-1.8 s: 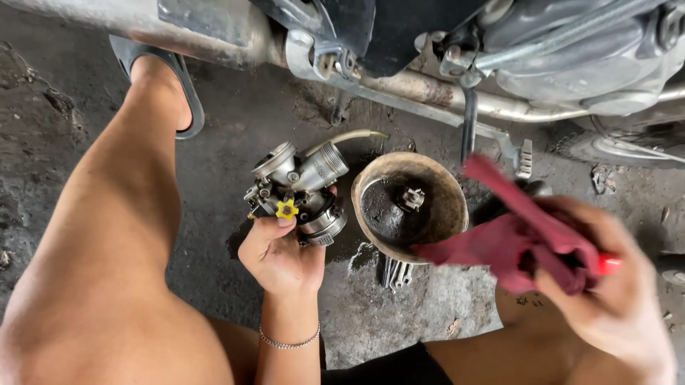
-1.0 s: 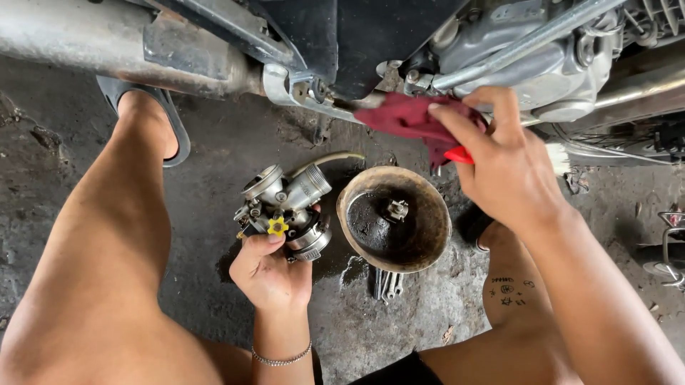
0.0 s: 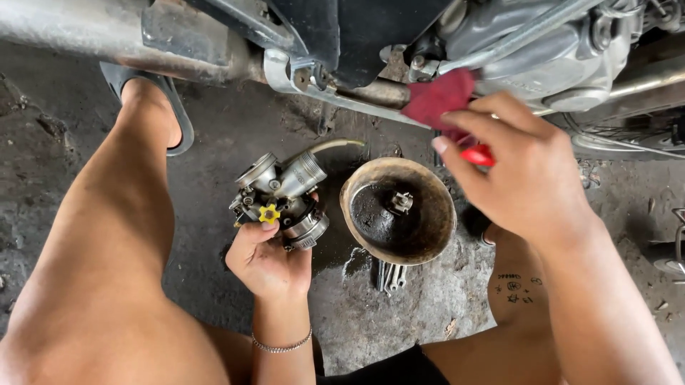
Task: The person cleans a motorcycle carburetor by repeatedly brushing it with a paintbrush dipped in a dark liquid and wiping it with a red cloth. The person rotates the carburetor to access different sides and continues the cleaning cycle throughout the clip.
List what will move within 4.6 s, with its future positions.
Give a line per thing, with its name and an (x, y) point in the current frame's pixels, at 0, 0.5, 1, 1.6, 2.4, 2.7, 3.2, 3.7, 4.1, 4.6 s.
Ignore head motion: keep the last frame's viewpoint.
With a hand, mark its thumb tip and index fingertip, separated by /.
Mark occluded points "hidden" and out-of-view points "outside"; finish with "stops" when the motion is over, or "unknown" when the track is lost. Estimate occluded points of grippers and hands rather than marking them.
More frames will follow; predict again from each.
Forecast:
metal carburetor with yellow knob: (280, 199) (276, 196) (284, 191) (286, 185) (252, 190) (279, 187) (316, 192) (381, 207) (384, 205) (368, 207)
red cloth: (441, 103) (422, 129) (436, 129) stops
paintbrush with red-tipped handle: (482, 156) (478, 144) (454, 323) (347, 284) (313, 222) (329, 240) (492, 215) (486, 252) (484, 250) (486, 237)
left hand: (271, 225)/(266, 183) (269, 223)/(264, 187) (277, 219)/(267, 177) (279, 211)/(272, 171) (249, 215)/(230, 174) (275, 214)/(260, 168) (305, 211)/(297, 168) (376, 214)/(369, 169) (380, 208)/(370, 174) (363, 207)/(356, 176)
right hand: (436, 137)/(443, 114) (440, 141)/(446, 120) (407, 216)/(422, 205) (333, 301)/(329, 291) (307, 229)/(312, 224) (326, 239)/(331, 245) (503, 231)/(482, 207) (510, 261)/(494, 250) (499, 258)/(485, 246) (503, 250)/(490, 238)

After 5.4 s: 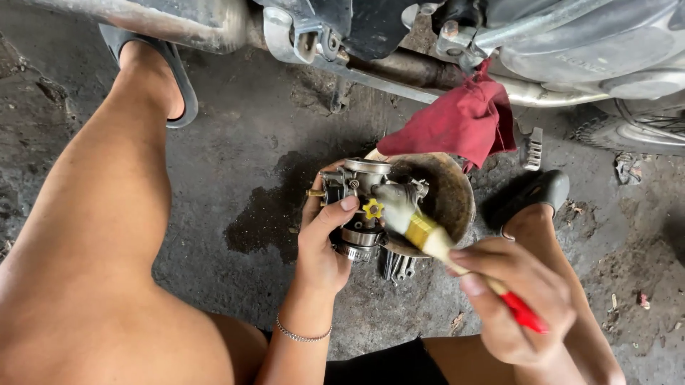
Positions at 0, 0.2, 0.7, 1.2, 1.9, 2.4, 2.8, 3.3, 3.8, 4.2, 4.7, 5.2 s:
metal carburetor with yellow knob: (362, 205) (357, 202) (359, 204) (355, 202) (357, 206) (358, 206) (355, 204) (354, 203) (341, 195) (347, 201) (388, 234) (395, 242)
red cloth: (457, 124) (457, 124) (457, 124) (457, 124) (457, 124) (457, 124) (457, 124) (457, 124) (457, 124) (460, 137) (449, 201) (431, 244)
paintbrush with red-tipped handle: (452, 257) (457, 264) (451, 244) (466, 251) (470, 245) (464, 237) (463, 232) (491, 236) (511, 231) (516, 197) (491, 249) (482, 261)
left hand: (352, 202)/(349, 174) (341, 197)/(342, 172) (349, 201)/(345, 171) (352, 206)/(344, 166) (356, 218)/(351, 166) (359, 221)/(355, 167) (358, 224)/(354, 167) (347, 215)/(345, 164) (332, 199)/(322, 163) (338, 212)/(329, 163) (398, 254)/(376, 190) (388, 248)/(389, 196)
right hand: (484, 279)/(472, 263) (467, 282)/(455, 267) (472, 264)/(462, 251) (473, 267)/(460, 258) (488, 267)/(470, 253) (499, 252)/(478, 239) (495, 243)/(477, 230) (530, 247)/(504, 235) (489, 204)/(483, 208) (481, 165)/(485, 141) (481, 211)/(467, 208) (438, 239)/(445, 211)

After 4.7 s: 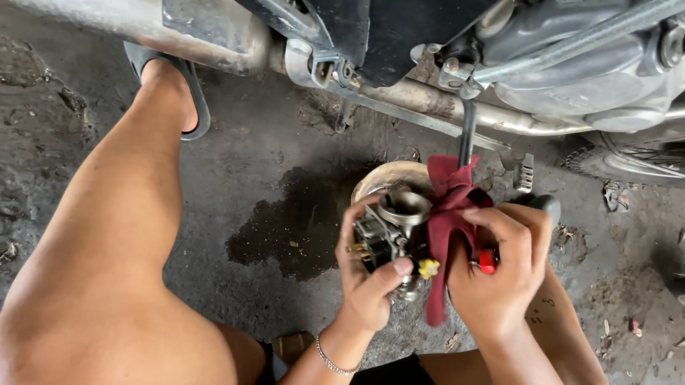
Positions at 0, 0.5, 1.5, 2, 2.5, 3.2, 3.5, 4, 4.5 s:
metal carburetor with yellow knob: (394, 241) (399, 250) (409, 253) (421, 261) (409, 243) (399, 244) (399, 245) (381, 246) (264, 257)
red cloth: (449, 214) (431, 254) (453, 263) (470, 274) (492, 227) (460, 242) (446, 258) (435, 232) (304, 255)
paintbrush with red-tipped handle: (487, 260) (479, 271) (486, 265) (520, 292) (488, 285) (483, 289) (501, 289) (455, 294) (408, 281)
left hand: (403, 259)/(383, 201) (393, 254)/(394, 207) (408, 267)/(415, 215) (411, 260)/(426, 223) (397, 250)/(403, 202) (395, 253)/(396, 202) (397, 248)/(396, 207) (392, 257)/(390, 207) (264, 266)/(249, 205)
right hand: (478, 225)/(466, 221) (438, 250)/(445, 224) (449, 258)/(448, 248) (473, 287)/(484, 247) (460, 271)/(478, 267) (442, 285)/(455, 273) (445, 277)/(448, 274) (430, 268)/(428, 259) (360, 261)/(314, 246)

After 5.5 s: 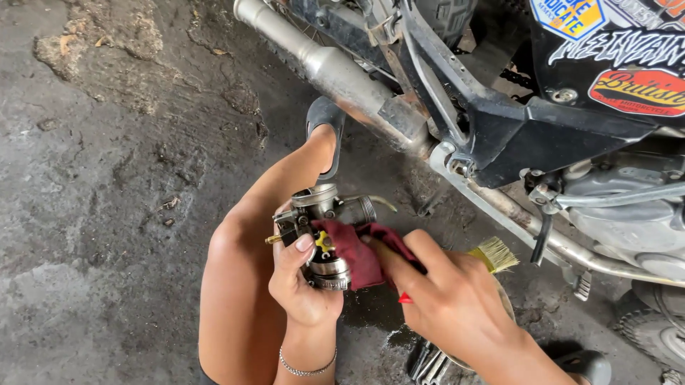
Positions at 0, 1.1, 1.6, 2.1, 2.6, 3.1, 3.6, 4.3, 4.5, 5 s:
metal carburetor with yellow knob: (321, 233) (452, 258) (500, 270) (464, 252) (426, 234) (422, 229) (420, 226) (408, 221) (386, 212) (425, 235)
red cloth: (366, 251) (519, 309) (556, 336) (539, 315) (498, 208) (522, 229) (516, 230) (529, 229) stops
paintbrush with red-tipped handle: (458, 274) (584, 346) (613, 369) (611, 353) (545, 245) (587, 262) (551, 248) (679, 367) (572, 368) (428, 293)
left hand: (309, 239)/(306, 205) (436, 259)/(442, 224) (495, 286)/(498, 244) (450, 262)/(461, 222) (406, 238)/(411, 199) (405, 234)/(407, 199) (403, 230)/(405, 196) (396, 224)/(398, 192) (370, 210)/(380, 201) (400, 217)/(428, 207)
right hand: (423, 271)/(371, 241) (536, 311)/(541, 292) (566, 336)/(565, 330) (586, 318)/(583, 308) (513, 239)/(535, 207) (560, 248)/(571, 242) (516, 238)/(537, 218) (629, 316)/(629, 289) (574, 346)/(564, 313) (410, 278)/(413, 274)

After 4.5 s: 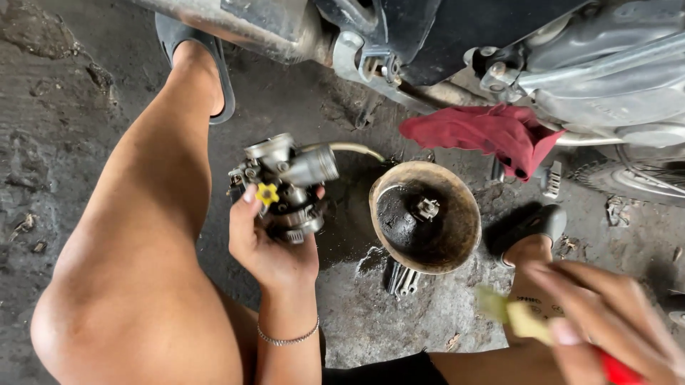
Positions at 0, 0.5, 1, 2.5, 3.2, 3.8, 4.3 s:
metal carburetor with yellow knob: (285, 186) (347, 207) (365, 213) (399, 203) (382, 191) (321, 199) (312, 187)
paintbrush with red-tipped handle: (559, 337) (381, 245) hidden (615, 272) (572, 275) hidden hidden
left hand: (257, 195)/(271, 171) (304, 193)/(341, 161) (300, 192)/(351, 143) (356, 195)/(406, 167) (333, 187)/(385, 159) (264, 185)/(311, 159) (263, 173)/(299, 155)
right hand: (559, 309)/(541, 260) (356, 233)/(359, 227) (346, 214)/(352, 200) (653, 315)/(620, 279) (555, 269)/(578, 278) (352, 224)/(346, 205) (347, 211)/(346, 205)

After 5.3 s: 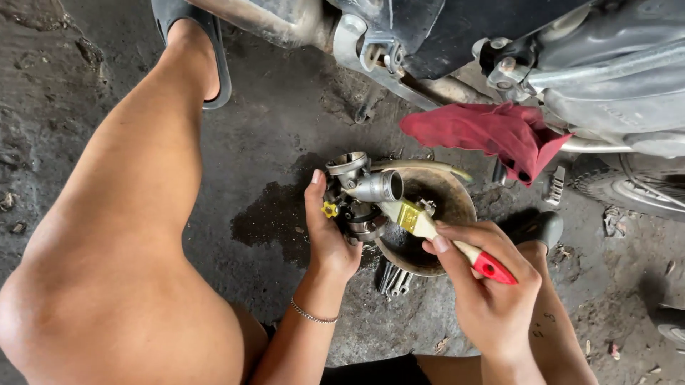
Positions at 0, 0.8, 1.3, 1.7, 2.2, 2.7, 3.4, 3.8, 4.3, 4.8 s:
metal carburetor with yellow knob: (359, 196) (346, 195) (344, 196) (350, 199) (344, 197) (358, 201) stops
paintbrush with red-tipped handle: (437, 233) (429, 220) (421, 224) (426, 228) (425, 243) (436, 241) (446, 243) (452, 257) (429, 261) (432, 265)
left hand: (317, 177)/(355, 167) (308, 175)/(341, 167) (309, 174)/(342, 168) (313, 174)/(352, 168) (310, 176)/(345, 169) (321, 176)/(360, 172) (326, 175)/(361, 173) (324, 173)/(364, 172) (326, 173)/(365, 171) (331, 172)/(370, 174)
right hand: (444, 242)/(445, 232) (430, 231)/(429, 220) (426, 234)/(425, 220) (435, 233)/(432, 221) (425, 251)/(424, 240) (439, 252)/(443, 245) (443, 255)/(448, 248) (447, 274)/(449, 262) (433, 275)/(430, 269) (438, 278)/(437, 272)

